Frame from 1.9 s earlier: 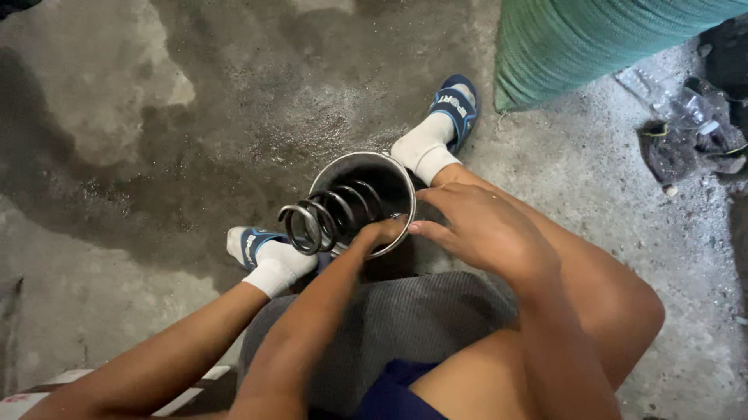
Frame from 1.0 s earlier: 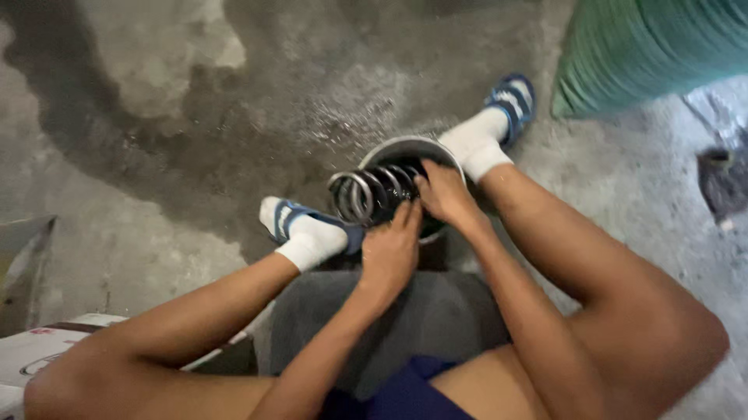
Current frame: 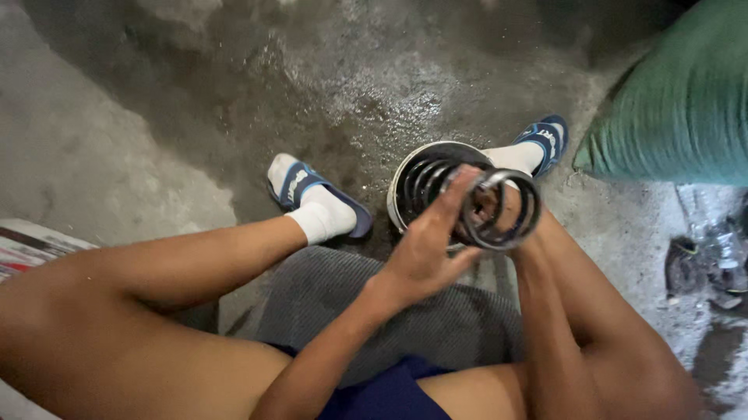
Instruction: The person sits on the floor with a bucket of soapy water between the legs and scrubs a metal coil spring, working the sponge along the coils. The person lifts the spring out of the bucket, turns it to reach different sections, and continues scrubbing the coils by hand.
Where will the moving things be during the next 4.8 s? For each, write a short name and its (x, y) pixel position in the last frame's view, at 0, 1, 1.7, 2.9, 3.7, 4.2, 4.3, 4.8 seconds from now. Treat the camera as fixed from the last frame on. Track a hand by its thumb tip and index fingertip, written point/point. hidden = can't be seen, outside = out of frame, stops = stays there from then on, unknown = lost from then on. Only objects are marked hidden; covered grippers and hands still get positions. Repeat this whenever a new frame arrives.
black metal coil spring: (465, 198) (396, 183) (384, 189) (402, 219) (440, 204) (456, 213) (458, 212) (445, 223)
black and yellow scouring pad: hidden (471, 159) (462, 172) (471, 228) (542, 203) (568, 237) (570, 239) (557, 233)
left hand: (482, 251)/(464, 167) (283, 175)/(301, 151) (281, 183)/(305, 156) (333, 183)/(353, 166) (348, 172)/(363, 156) (365, 174)/(382, 156) (364, 174)/(379, 154) (335, 180)/(348, 145)
right hand: (479, 193)/(472, 181) (427, 220)/(420, 167) (404, 242)/(385, 184) (342, 268)/(352, 212) (543, 216)/(566, 158) (568, 221)/(581, 199) (575, 220)/(585, 203) (570, 220)/(570, 220)

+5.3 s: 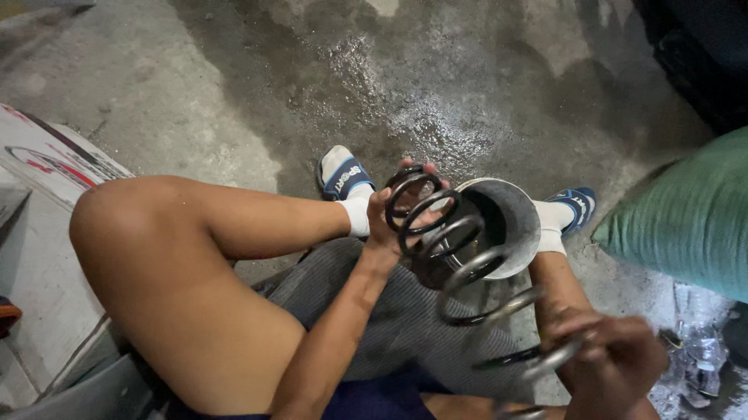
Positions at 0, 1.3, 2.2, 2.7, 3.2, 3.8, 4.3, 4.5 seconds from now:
black metal coil spring: (470, 278) (511, 231) (457, 203) (428, 215) (442, 219) stops
black and yellow scouring pad: hidden (610, 264) (520, 222) (439, 244) (429, 248) (446, 231) (449, 224) (440, 241)
left hand: (386, 192)/(409, 161) (415, 181)/(415, 158) (407, 219)/(387, 169) (401, 225)/(384, 186) (423, 227)/(397, 197) (432, 220)/(401, 192) (419, 202)/(394, 194) (409, 199)/(387, 193)
right hand: (592, 349)/(593, 339) (643, 257)/(614, 246) (529, 230)/(531, 225) (437, 246)/(442, 236) (439, 250)/(440, 235) (451, 232)/(461, 212) (454, 228)/(460, 212) (444, 248)/(454, 228)

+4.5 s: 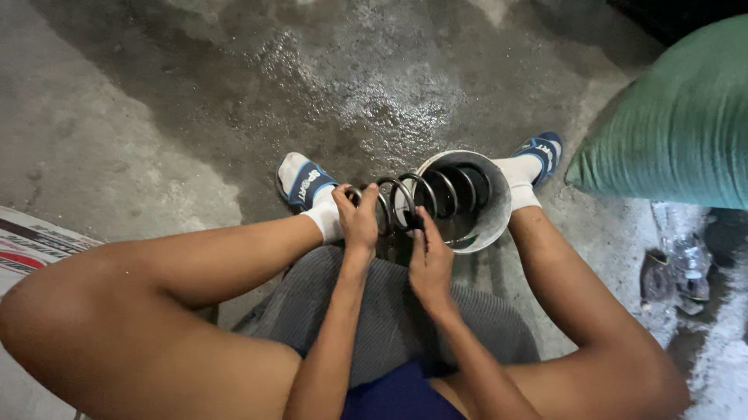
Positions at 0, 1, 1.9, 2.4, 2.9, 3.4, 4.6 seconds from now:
black metal coil spring: (416, 196) (434, 206) (434, 206) (431, 204) (433, 205) (416, 202) (455, 234)
black and yellow scouring pad: (414, 220) (426, 221) (397, 207) (403, 220) (405, 220) (407, 221) hidden
left hand: (374, 186)/(352, 185) (388, 204)/(369, 204) (366, 194)/(367, 202) (363, 193)/(361, 197) (365, 194)/(364, 198) (359, 202)/(350, 192) (339, 214)/(379, 190)
right hand: (419, 226)/(424, 204) (429, 225)/(429, 209) (408, 212)/(407, 198) (406, 214)/(404, 199) (404, 206)/(400, 194) (411, 230)/(411, 216) (399, 281)/(393, 276)

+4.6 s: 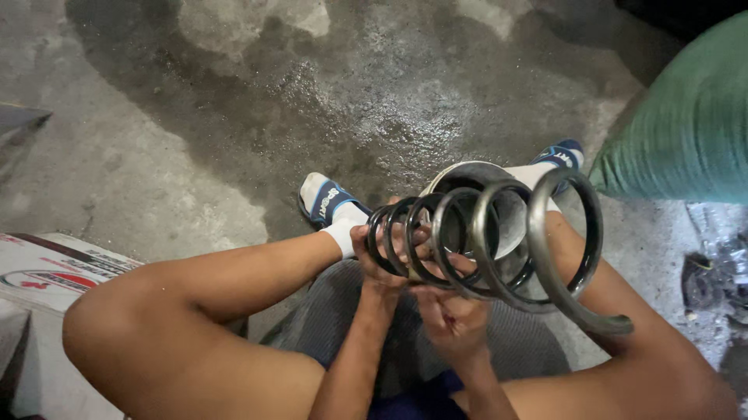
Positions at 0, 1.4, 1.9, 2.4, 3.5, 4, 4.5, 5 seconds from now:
black metal coil spring: (473, 243) (517, 230) (511, 247) (540, 271) (636, 293) (652, 331) (653, 319) (596, 253)
left hand: (360, 228)/(397, 203) (425, 212)/(462, 213) (435, 209)/(475, 223) (425, 212)/(451, 210) (542, 319)/(479, 212) (570, 364)/(531, 275) (562, 354)/(507, 243) (500, 287)/(464, 207)
right hand: (420, 290)/(413, 285) (598, 223)/(535, 175) (563, 269)/(548, 220) (586, 287)/(566, 231) (702, 294)/(665, 278) outside/(720, 340) (735, 313)/(701, 322) (652, 256)/(619, 244)

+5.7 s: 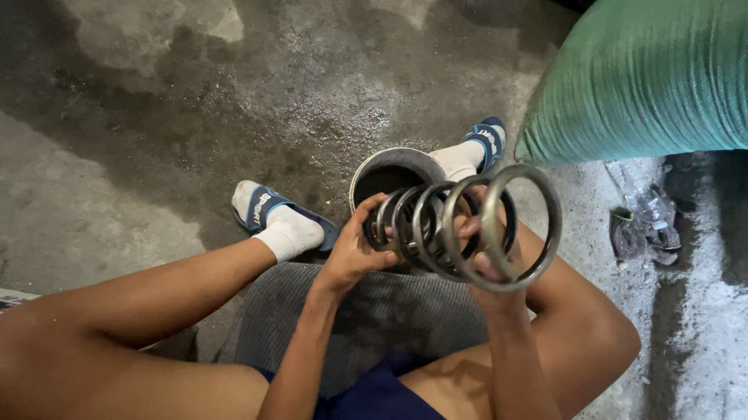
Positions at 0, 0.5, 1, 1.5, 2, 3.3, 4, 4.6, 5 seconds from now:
black metal coil spring: (450, 228) (448, 231) (483, 211) (454, 243) (442, 245) (467, 236) (500, 251) (459, 247) (436, 257)
black and yellow scouring pad: hidden hidden hidden hidden hidden hidden (393, 265) (381, 233) (388, 224)
left hand: (393, 261)/(385, 200) (394, 252)/(388, 224) (428, 294)/(426, 287) (513, 365)/(540, 342) (494, 384)/(509, 365) (415, 317)/(413, 305) (402, 270)/(391, 271) (398, 234)/(388, 221) (396, 226)/(397, 209)
right hand: (484, 254)/(481, 194) (489, 231)/(459, 193) (510, 210)/(492, 211) (482, 198)/(469, 203) (469, 200)/(459, 207) (493, 204)/(492, 215) (578, 246)/(537, 256) (501, 255)/(491, 264) (466, 267)/(464, 277)

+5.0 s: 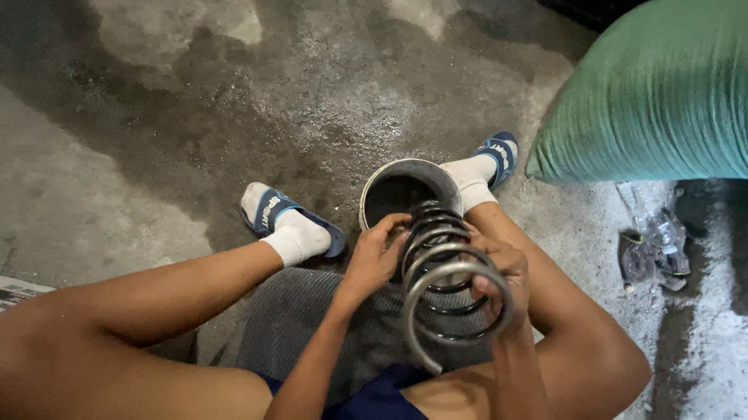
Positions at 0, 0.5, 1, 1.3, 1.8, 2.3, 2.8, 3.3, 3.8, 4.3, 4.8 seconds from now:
black metal coil spring: (448, 271) (462, 275) (482, 278) (489, 270) (521, 277) (500, 289) (503, 262) (450, 257) (465, 243) (450, 239) (439, 238)
black and yellow scouring pad: (397, 233) (400, 233) (412, 235) (412, 236) (433, 269) (436, 270) (441, 259) (404, 246) (408, 244) (398, 227) (383, 242)
left hand: (406, 235)/(407, 219) (409, 228)/(404, 235) (427, 230)/(418, 229) (424, 227)/(423, 226) (453, 276)/(448, 251) (451, 268)/(445, 266) (446, 263)/(451, 242) (414, 236)/(413, 239) (419, 242)/(409, 231) (415, 225)/(403, 227) (404, 236)/(399, 240)
right hand: (479, 283)/(474, 292) (504, 275)/(496, 293) (557, 274)/(534, 274) (565, 288)/(541, 292) (591, 286)/(574, 304) (568, 315)/(555, 321) (543, 248)/(536, 239) (470, 255)/(462, 230) (494, 232)/(473, 218) (474, 228)/(464, 211) (465, 228)/(451, 211)

